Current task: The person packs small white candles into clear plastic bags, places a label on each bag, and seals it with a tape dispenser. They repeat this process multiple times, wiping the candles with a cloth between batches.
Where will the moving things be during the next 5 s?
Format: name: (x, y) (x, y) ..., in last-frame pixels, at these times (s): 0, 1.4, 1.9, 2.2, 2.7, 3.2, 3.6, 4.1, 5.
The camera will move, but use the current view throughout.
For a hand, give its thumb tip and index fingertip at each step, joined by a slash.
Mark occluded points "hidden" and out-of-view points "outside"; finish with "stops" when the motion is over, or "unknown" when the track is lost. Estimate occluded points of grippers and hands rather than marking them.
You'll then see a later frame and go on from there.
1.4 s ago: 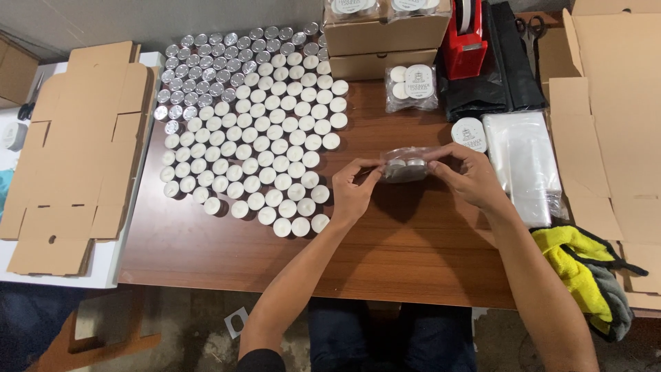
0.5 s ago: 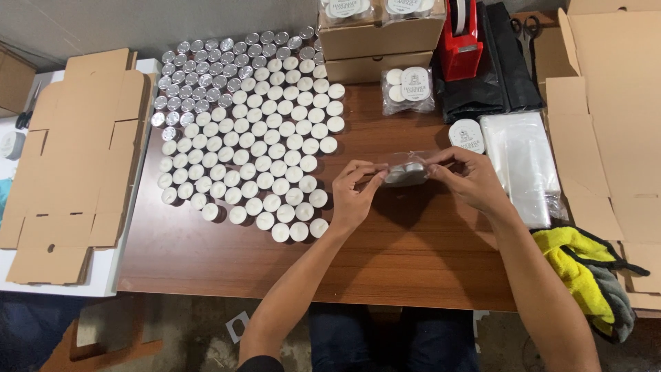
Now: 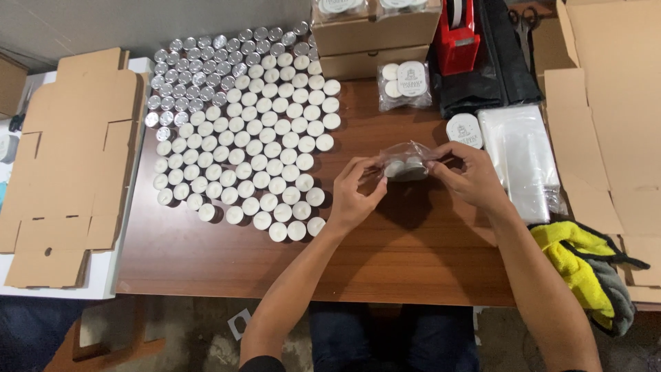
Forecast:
left hand: (388, 177)/(382, 162) (382, 173)/(386, 166) (380, 174)/(386, 166) (380, 174)/(382, 168) (374, 168)/(375, 166) (373, 171)/(373, 171) (372, 174)/(371, 176) (374, 178)/(374, 184) (391, 182)/(393, 165)
right hand: (428, 165)/(428, 158) (427, 169)/(425, 164) (428, 169)/(425, 162) (430, 165)/(429, 163) (427, 158)/(429, 153) (427, 160)/(430, 157) (428, 160)/(429, 163) (427, 168)/(435, 167) (411, 177)/(412, 164)

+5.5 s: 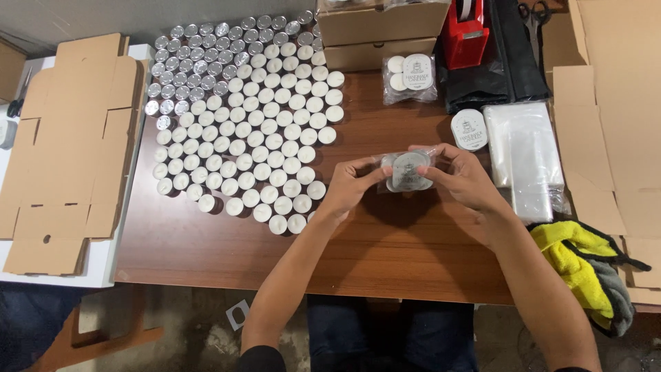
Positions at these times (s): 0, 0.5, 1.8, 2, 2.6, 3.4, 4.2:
clear bag of candles with label: (407, 172) (410, 166) (406, 160) (403, 162) (401, 162) (410, 160) (407, 158)
left hand: (395, 170)/(394, 160) (388, 161)/(391, 152) (408, 174)/(397, 157) (406, 170)/(397, 156) (403, 168)/(398, 158) (410, 165)/(403, 168) (407, 163)/(403, 159)
right hand: (415, 169)/(421, 163) (422, 163)/(426, 155) (420, 159)/(426, 151) (418, 161)/(422, 153) (426, 157)/(428, 144) (488, 21)/(488, 22) (489, 16)/(490, 23)

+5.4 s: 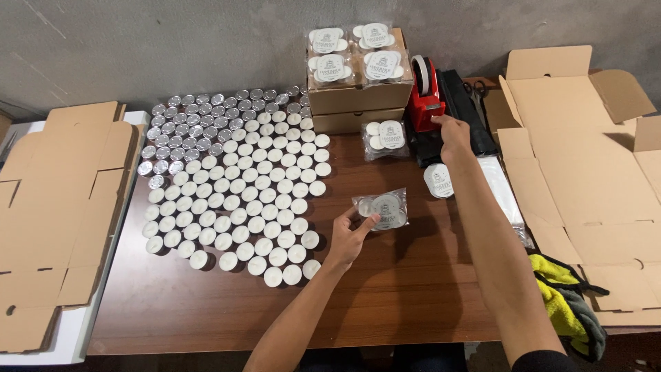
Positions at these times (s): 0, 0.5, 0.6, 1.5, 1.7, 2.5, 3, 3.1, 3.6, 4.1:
clear bag of candles with label: (383, 210) (403, 226) (402, 228) (405, 233) (405, 233) (402, 237) (386, 213) (387, 212) (408, 137) (392, 126)
left hand: (384, 214)/(379, 213) (386, 231)/(392, 222) (386, 233)/(396, 227) (392, 238)/(402, 233) (392, 239)/(403, 233) (393, 241)/(400, 237) (387, 213)/(383, 215) (385, 215)/(381, 210) (381, 210)/(387, 205) (386, 214)/(394, 211)
right hand: (430, 115)/(434, 113) (435, 155)/(433, 164) (431, 180)/(428, 189) (409, 215)/(399, 229) (403, 221)/(393, 229) (399, 226)/(391, 223) (398, 218)/(398, 207) (398, 215)/(398, 205) (416, 138)/(433, 123) (397, 124)/(410, 121)

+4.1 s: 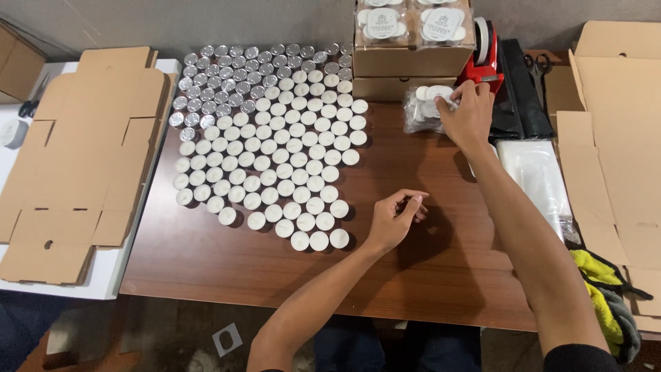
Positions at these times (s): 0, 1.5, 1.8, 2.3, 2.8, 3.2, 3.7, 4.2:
yellow and grey cloth: (602, 297) (602, 297) (602, 297) (602, 297) (602, 297) (602, 297) (587, 294) (595, 301)
left hand: (418, 198)/(427, 195) (417, 202)/(425, 199) (418, 200)/(426, 198) (420, 202)/(426, 201) (430, 203)/(439, 210) (423, 202)/(432, 211) (419, 201)/(427, 210) (426, 201)/(433, 208)
right hand: (440, 101)/(456, 98) (418, 119)/(439, 97) (405, 122)/(437, 93) (411, 153)/(445, 119) (476, 230)/(495, 215) (542, 260)/(555, 257) (599, 281)/(623, 264) (644, 277)/(644, 257)

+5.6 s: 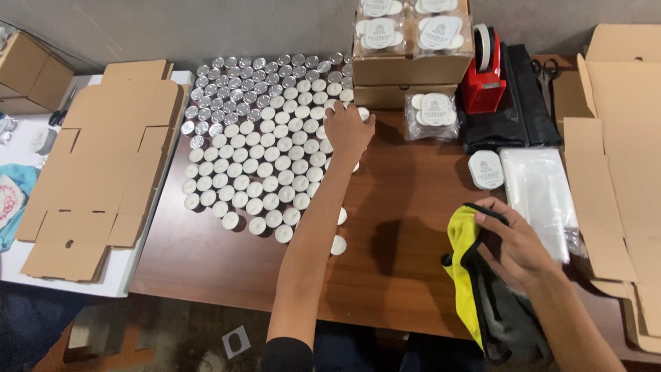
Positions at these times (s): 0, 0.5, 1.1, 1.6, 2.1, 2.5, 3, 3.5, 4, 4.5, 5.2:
yellow and grey cloth: (491, 284) (488, 280) (485, 281) (468, 264) (463, 263) (460, 263) (460, 264) (457, 267) (468, 251) (474, 246) (473, 250)
white tealight candle: (362, 114) (365, 113) (393, 125) (404, 185) (401, 199) (403, 195) (406, 197) (404, 196) (400, 186) (414, 169) (414, 169)
white tealight candle: (350, 132) (350, 132) (350, 132) (350, 132) (350, 132) (350, 132) (350, 132) (350, 132) (350, 132) (350, 132) (378, 148)
left hand: (372, 115)/(354, 118) (372, 116)/(358, 115) (400, 134)/(395, 125) (407, 196)/(403, 172) (408, 210)/(406, 186) (413, 208)/(409, 185) (409, 210)/(406, 191) (409, 211)/(405, 192) (405, 198)/(400, 178) (395, 182)/(392, 158) (359, 131)/(351, 125)
right hand: (473, 216)/(477, 209) (472, 217)/(477, 215) (490, 207)/(469, 202) (426, 194)/(421, 180) (415, 197)/(403, 184) (422, 203)/(408, 190) (420, 201)/(408, 187) (417, 211)/(410, 193) (456, 179)/(463, 169) (469, 172)/(472, 172) (462, 178)/(467, 177)

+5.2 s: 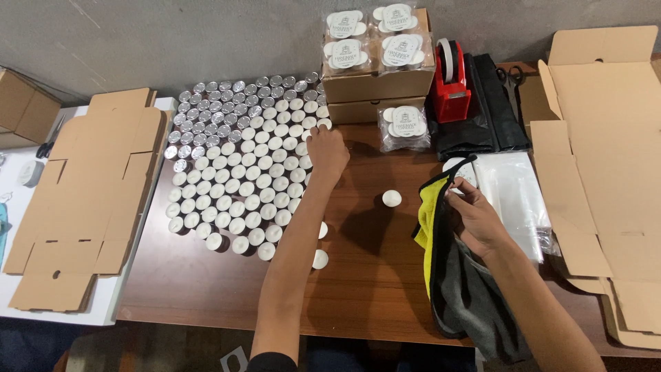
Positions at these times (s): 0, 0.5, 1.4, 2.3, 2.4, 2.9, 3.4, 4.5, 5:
yellow and grey cloth: (460, 263) (457, 267) (447, 274) (442, 273) (441, 272) (457, 259) (451, 262) (450, 263) (442, 275)
white tealight candle: (361, 166) (388, 183) (398, 214) (392, 211) (392, 212) (373, 210) (387, 194) stops
white tealight candle: (333, 160) (333, 160) (333, 160) (333, 160) (333, 160) (333, 160) (333, 160) (337, 161) (394, 207)
left hand: (343, 150)/(335, 144) (397, 195)/(391, 178) (403, 226)/(405, 206) (396, 219)/(397, 202) (397, 222)/(396, 203) (380, 222)/(374, 202) (396, 200)/(385, 177) (346, 167)/(333, 160) (403, 217)/(394, 206)
right hand: (444, 192)/(448, 191) (433, 193)/(434, 186) (414, 208)/(411, 206) (406, 210)/(402, 202) (403, 212)/(398, 197) (441, 182)/(441, 177) (431, 186)/(431, 181) (428, 192)/(428, 187) (399, 210)/(397, 188)

